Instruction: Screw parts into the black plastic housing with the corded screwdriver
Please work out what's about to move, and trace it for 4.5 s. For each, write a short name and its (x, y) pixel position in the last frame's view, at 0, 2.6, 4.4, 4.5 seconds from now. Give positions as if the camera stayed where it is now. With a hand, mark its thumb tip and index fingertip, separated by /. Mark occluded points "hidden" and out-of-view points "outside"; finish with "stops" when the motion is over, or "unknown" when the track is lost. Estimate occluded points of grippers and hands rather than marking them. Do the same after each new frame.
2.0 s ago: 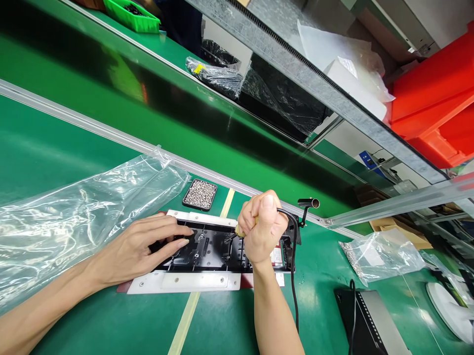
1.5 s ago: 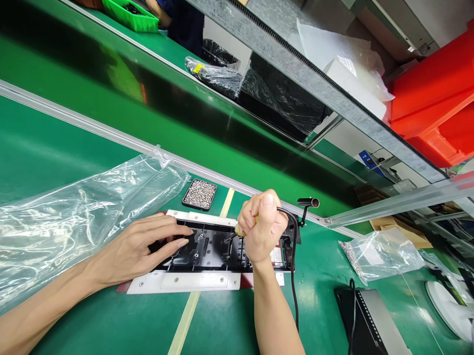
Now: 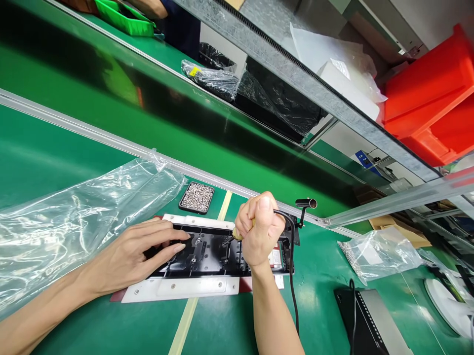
yellow corded electric screwdriver: (238, 231) (250, 227) hidden (243, 230)
left hand: (176, 242)/(188, 236) (165, 247)/(180, 238) unknown
right hand: (263, 190)/(253, 220) (257, 197)/(248, 223) unknown

